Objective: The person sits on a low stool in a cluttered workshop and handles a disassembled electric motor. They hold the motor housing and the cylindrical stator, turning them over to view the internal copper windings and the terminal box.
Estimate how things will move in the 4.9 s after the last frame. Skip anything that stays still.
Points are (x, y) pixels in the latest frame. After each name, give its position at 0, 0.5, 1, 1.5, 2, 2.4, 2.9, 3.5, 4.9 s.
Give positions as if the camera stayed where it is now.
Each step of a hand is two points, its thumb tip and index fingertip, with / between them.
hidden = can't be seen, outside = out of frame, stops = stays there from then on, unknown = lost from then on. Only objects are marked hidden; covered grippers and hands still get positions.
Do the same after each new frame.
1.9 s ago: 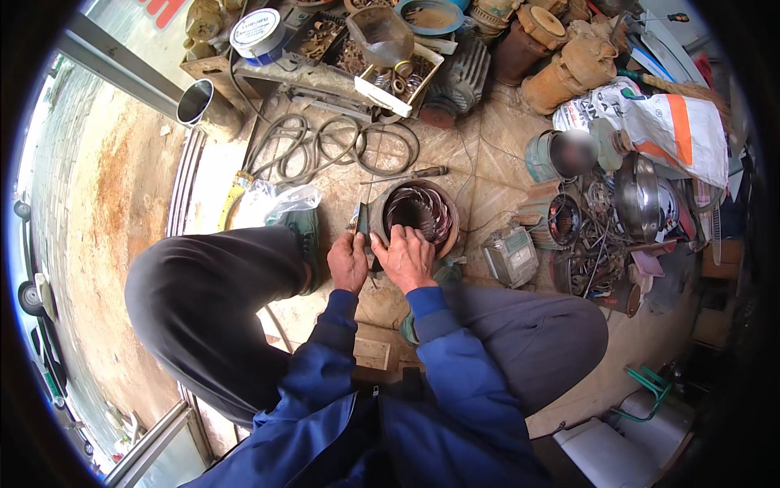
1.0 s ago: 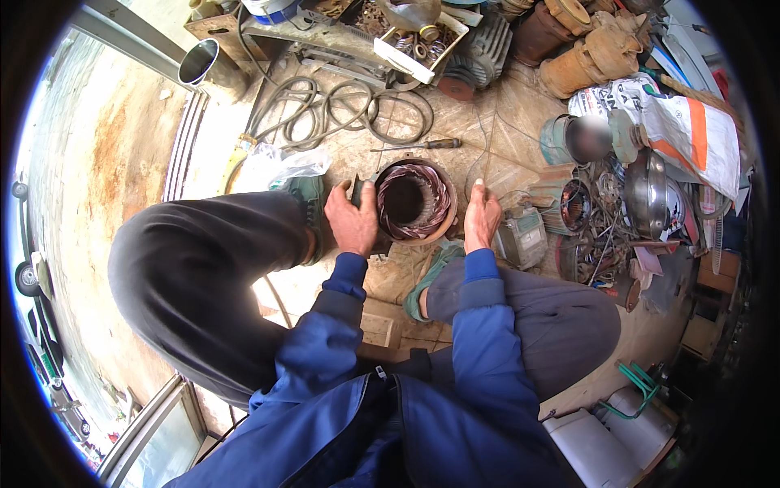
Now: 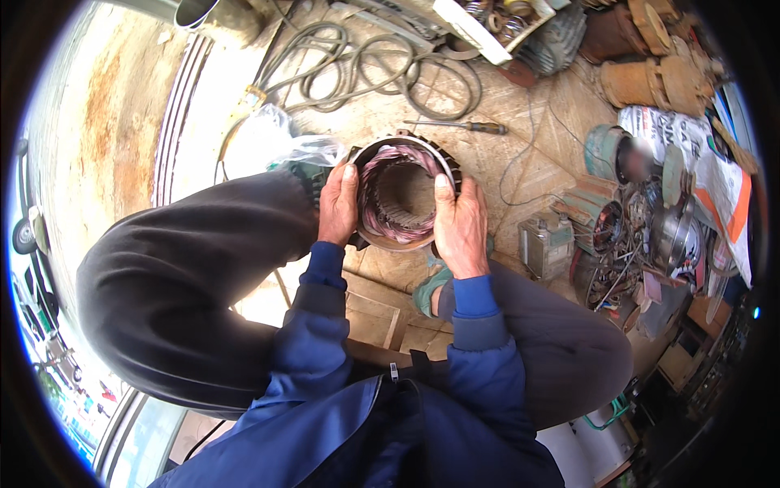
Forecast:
finned motor housing with copper stator windings: (402, 192) (387, 174) (378, 164) (377, 166) (376, 166) (380, 170) (391, 177) (412, 200) (410, 211)
left hand: (352, 168)/(363, 161) (338, 150)/(358, 152) (329, 148)/(353, 152) (330, 148)/(353, 153) (329, 149)/(353, 152) (333, 147)/(353, 155) (351, 143)/(352, 151) (371, 163)/(351, 160) (352, 203)/(348, 194)
right hand: (443, 177)/(465, 171) (417, 150)/(444, 140) (396, 140)/(426, 123) (400, 140)/(428, 123) (400, 142)/(426, 124) (406, 150)/(432, 129) (420, 179)/(441, 139) (438, 189)/(457, 158) (486, 177)/(461, 168)

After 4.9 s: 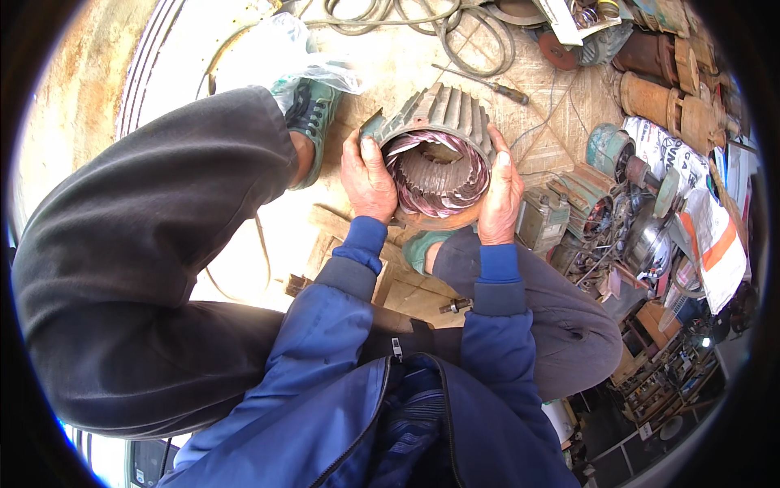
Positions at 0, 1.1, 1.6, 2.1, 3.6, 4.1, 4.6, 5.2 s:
finned motor housing with copper stator windings: (436, 160) (452, 159) (449, 155) (443, 154) (453, 150) (463, 149) (473, 149) (473, 128)
left hand: (371, 139)/(360, 127) (396, 142)/(374, 129) (392, 146)/(372, 134) (379, 152)/(363, 137) (392, 138)/(371, 129) (408, 122)/(381, 117) (445, 107)/(402, 104) (444, 57)/(410, 83)
right hand: (530, 144)/(498, 127) (529, 154)/(509, 131) (528, 150)/(505, 127) (513, 144)/(498, 123) (524, 134)/(505, 119) (527, 132)/(510, 123) (542, 139)/(513, 132) (540, 109)/(509, 107)

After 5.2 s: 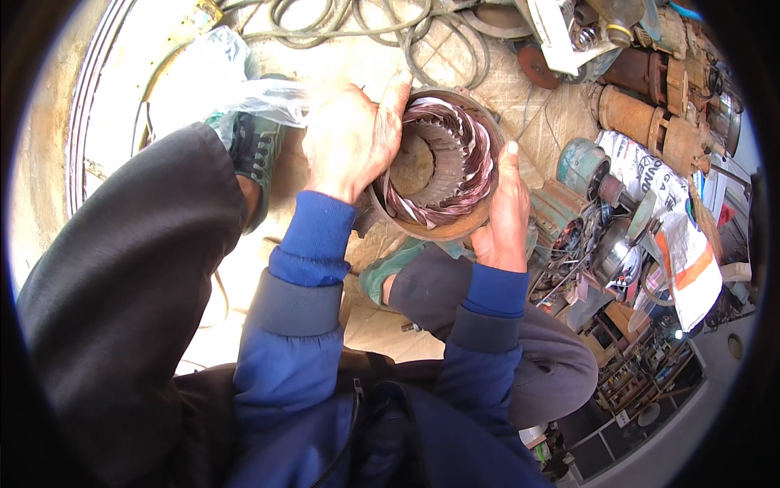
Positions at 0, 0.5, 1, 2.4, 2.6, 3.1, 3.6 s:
finned motor housing with copper stator windings: (435, 166) (445, 143) (419, 122) (411, 113) (419, 114) (438, 121) (451, 122)
left hand: (405, 83)/(363, 111) (427, 52)/(383, 80) (392, 30)/(356, 62) (378, 28)/(350, 54) (402, 35)/(366, 59) (415, 41)/(374, 69) (429, 47)/(377, 73)
right hand: (514, 145)/(478, 137) (516, 113)/(486, 123) (490, 90)/(468, 95) (486, 76)/(465, 77) (491, 79)/(471, 78) (506, 89)/(484, 88) (515, 95)/(492, 96)

